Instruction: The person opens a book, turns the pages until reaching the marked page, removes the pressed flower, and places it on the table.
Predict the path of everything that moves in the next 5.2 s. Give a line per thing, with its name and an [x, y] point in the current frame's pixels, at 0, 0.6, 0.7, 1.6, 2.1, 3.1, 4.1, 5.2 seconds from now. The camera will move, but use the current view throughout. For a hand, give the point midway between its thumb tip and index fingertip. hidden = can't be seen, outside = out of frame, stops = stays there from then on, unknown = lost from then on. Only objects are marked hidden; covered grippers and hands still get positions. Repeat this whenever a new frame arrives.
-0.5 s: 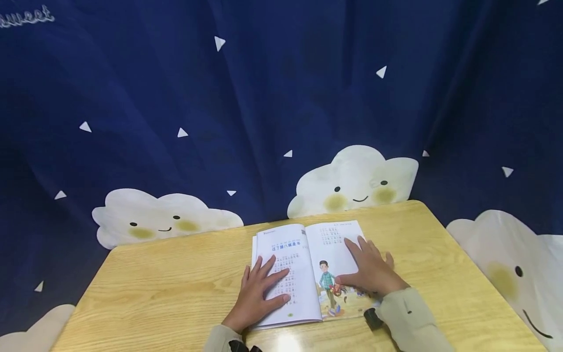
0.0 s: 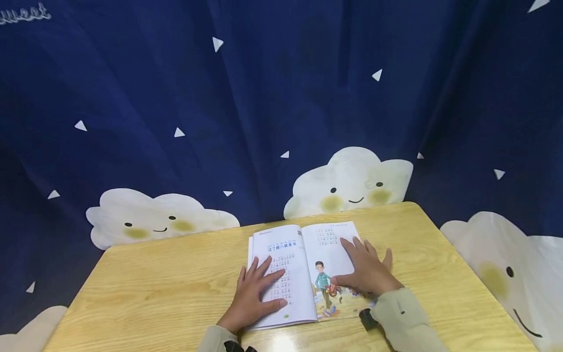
right hand: [337, 258] [336, 259] [337, 260] [339, 258] [340, 258] [338, 244] [366, 224] [354, 230]

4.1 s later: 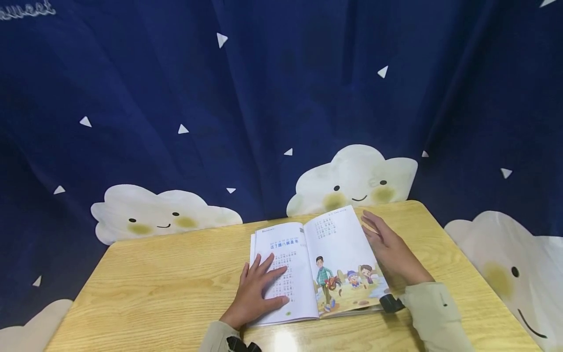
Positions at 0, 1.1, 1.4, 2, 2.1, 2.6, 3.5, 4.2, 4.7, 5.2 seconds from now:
right hand: [369, 222] [357, 229] [342, 244] [318, 260] [314, 261] [303, 271] [300, 277] [298, 279] [301, 272] [316, 258]

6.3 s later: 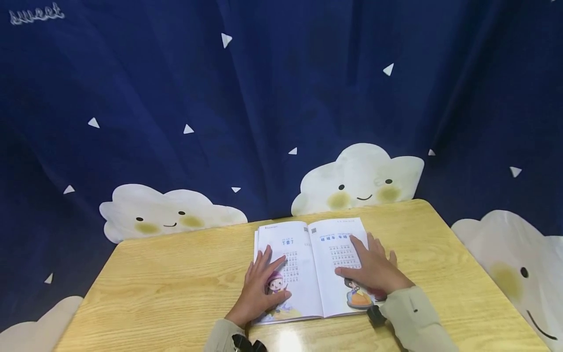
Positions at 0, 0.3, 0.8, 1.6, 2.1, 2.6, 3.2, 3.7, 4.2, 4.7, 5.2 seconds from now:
right hand: [346, 252] [346, 252] [345, 251] [344, 251] [342, 252] [340, 254] [334, 249] [339, 234] [359, 222] [351, 225] [319, 254]

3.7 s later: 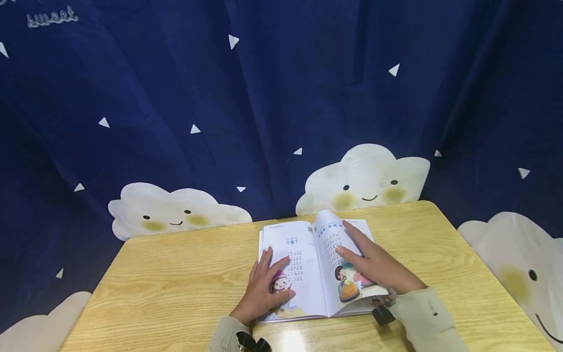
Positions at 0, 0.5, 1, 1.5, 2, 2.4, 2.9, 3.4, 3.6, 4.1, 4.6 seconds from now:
right hand: [343, 234] [364, 222] [356, 225] [323, 253] [309, 269] [306, 271] [301, 275] stops

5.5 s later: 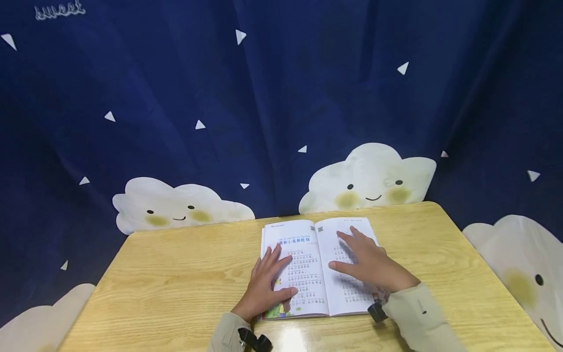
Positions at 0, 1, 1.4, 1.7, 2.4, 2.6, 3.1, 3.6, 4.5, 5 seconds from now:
right hand: [335, 248] [356, 250] [357, 251] unknown

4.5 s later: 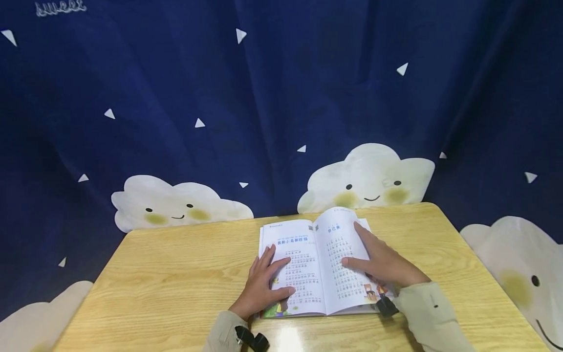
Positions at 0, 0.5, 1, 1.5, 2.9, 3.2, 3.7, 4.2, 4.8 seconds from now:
right hand: [351, 239] [349, 239] [356, 224] [357, 226] [308, 264] [301, 268] [299, 271] unknown

